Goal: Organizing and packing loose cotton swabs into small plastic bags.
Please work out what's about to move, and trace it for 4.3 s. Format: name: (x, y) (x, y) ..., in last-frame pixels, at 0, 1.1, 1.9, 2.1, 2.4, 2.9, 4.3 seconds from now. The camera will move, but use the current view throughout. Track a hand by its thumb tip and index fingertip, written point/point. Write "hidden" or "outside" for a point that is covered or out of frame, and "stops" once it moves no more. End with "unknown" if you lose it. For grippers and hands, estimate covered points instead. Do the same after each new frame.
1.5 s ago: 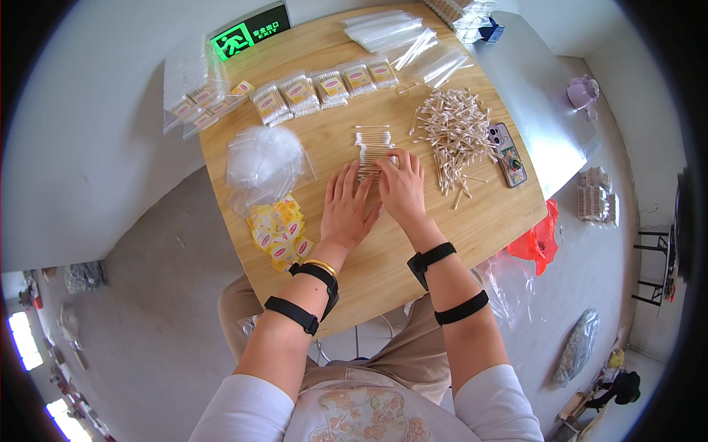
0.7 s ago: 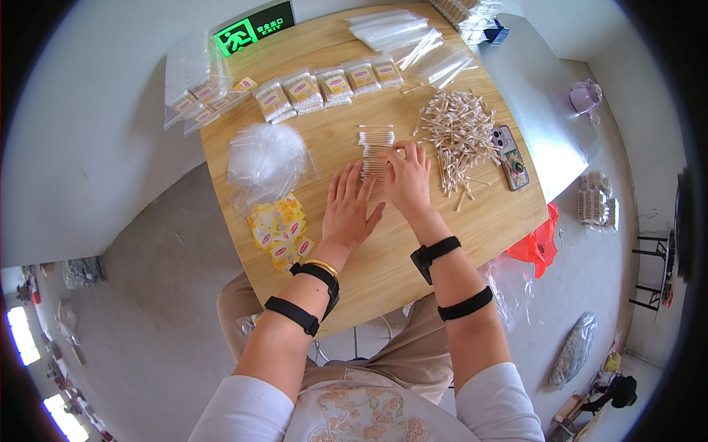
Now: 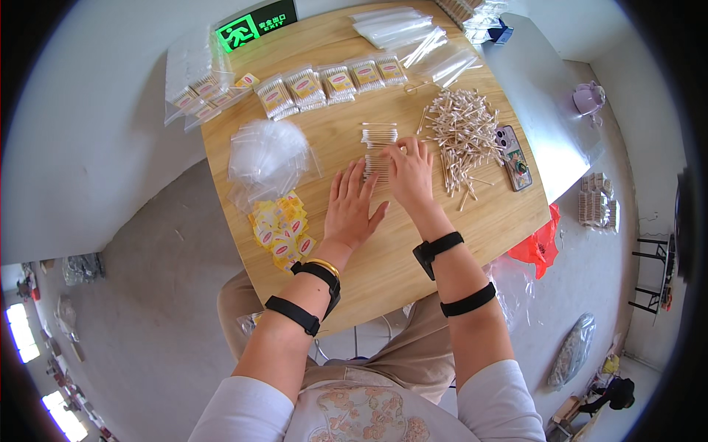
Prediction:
bunch of cotton swabs: (378, 167) (369, 187) (362, 200) (333, 253) (314, 286) (300, 298) (289, 301)
small labeled plastic bag of swabs: (249, 323) (249, 323) (249, 323) (249, 323) (279, 307) stops
left hand: (385, 204)/(375, 171) (379, 205)/(352, 164) (275, 310)/(262, 280) (261, 316)/(243, 292) (258, 287)/(262, 290) (252, 285)/(270, 287) (256, 295)/(264, 297)
right hand: (393, 163)/(385, 157) (368, 204)/(382, 169) (352, 220)/(369, 178) (330, 274)/(336, 233) (315, 306)/(317, 268) (298, 318)/(298, 281) (290, 325)/(292, 284)

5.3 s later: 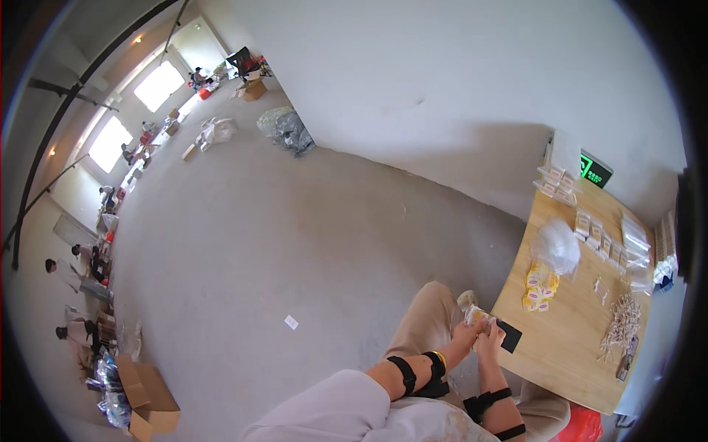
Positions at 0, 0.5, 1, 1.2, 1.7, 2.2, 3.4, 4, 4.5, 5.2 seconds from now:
small labeled plastic bag of swabs: (478, 318) (472, 314) (465, 312) (454, 297) (522, 311) (533, 360) (537, 341) (518, 345) (519, 342) (540, 364)
left hand: (487, 316)/(483, 316) (480, 313)/(477, 313) (472, 312)/(469, 308) (455, 294)/(456, 292) (498, 313)/(506, 292) (525, 361)/(537, 355) (538, 337)/(531, 336) (523, 338)/(517, 335) (524, 340)/(521, 332) (535, 372)/(542, 359)
right hand: (482, 333)/(493, 320) (479, 333)/(477, 319) (477, 326)/(477, 312) (465, 316)/(467, 299) (539, 318)/(543, 316) (539, 376)/(556, 361) (546, 346)/(546, 345) (524, 347)/(526, 352) (527, 346)/(528, 351) (559, 371)/(561, 374)

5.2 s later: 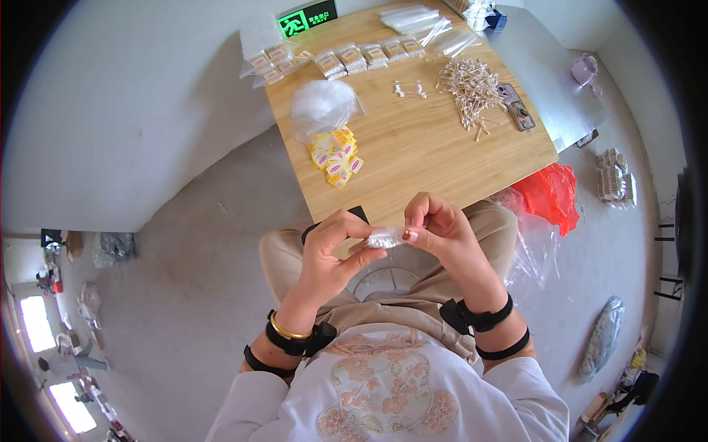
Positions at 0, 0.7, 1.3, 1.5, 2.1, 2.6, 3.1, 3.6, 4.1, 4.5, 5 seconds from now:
small labeled plastic bag of swabs: (384, 239) (398, 294) (416, 325) (423, 325) (410, 289) (414, 302) (417, 304) (424, 307) (434, 313) (435, 319) (430, 285)
left hand: (385, 252)/(377, 236) (392, 309)/(389, 285) (413, 336)/(420, 313) (419, 336)/(427, 310) (414, 303)/(410, 277) (414, 315)/(415, 285) (420, 316)/(425, 289) (427, 332)/(430, 293) (427, 336)/(431, 296) (421, 339)/(430, 300) (429, 292)/(419, 246)
right hand: (405, 234)/(416, 229) (419, 308)/(425, 291) (445, 328)/(447, 322) (451, 329)/(454, 324) (438, 299)/(449, 289) (431, 316)/(445, 298) (435, 313)/(449, 302) (448, 310)/(447, 301) (458, 309)/(452, 308) (459, 317)/(452, 315) (452, 286)/(449, 284)

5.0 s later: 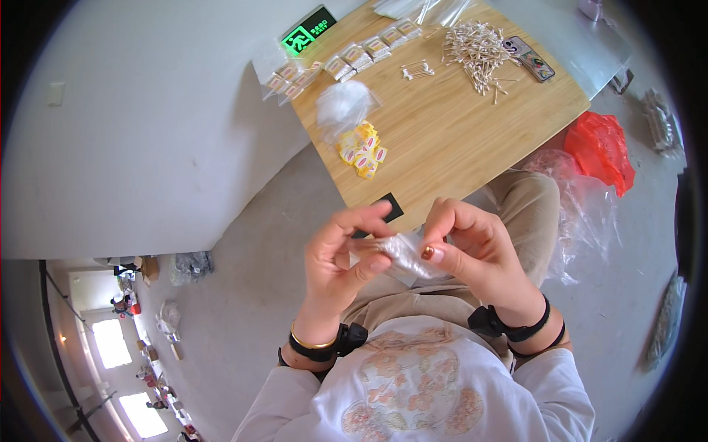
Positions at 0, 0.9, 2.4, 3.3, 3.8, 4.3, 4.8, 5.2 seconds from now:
small labeled plastic bag of swabs: (402, 254) (406, 240) (404, 247) (378, 208) (365, 208) (352, 199) (348, 195) (373, 200)
left hand: (399, 261)/(390, 216) (395, 242)/(385, 244) (388, 222)/(399, 193) (369, 212)/(336, 180) (361, 211)/(317, 190) (344, 197)/(303, 181) (355, 190)/(310, 177) (382, 206)/(347, 180)
right hand: (425, 254)/(427, 253) (418, 255)/(434, 245) (446, 270)/(448, 276) (421, 247)/(421, 229) (421, 252)/(406, 229) (385, 278)/(389, 214) (385, 276)/(379, 213) (413, 238)/(409, 221)

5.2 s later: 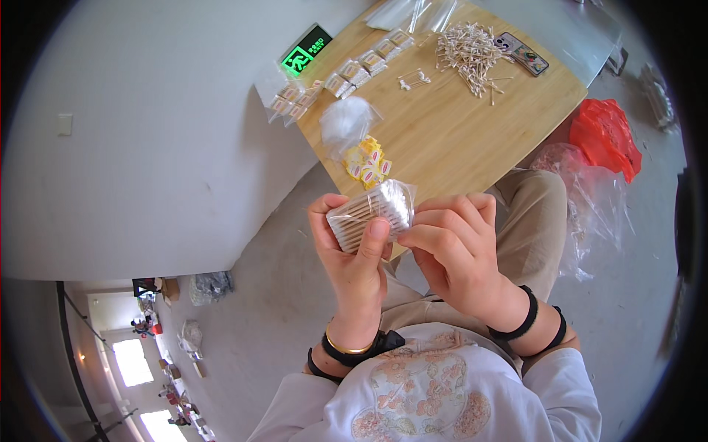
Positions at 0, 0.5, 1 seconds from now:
right hand: (412, 249)/(404, 233) (410, 244)/(419, 235) (430, 258)/(424, 244)

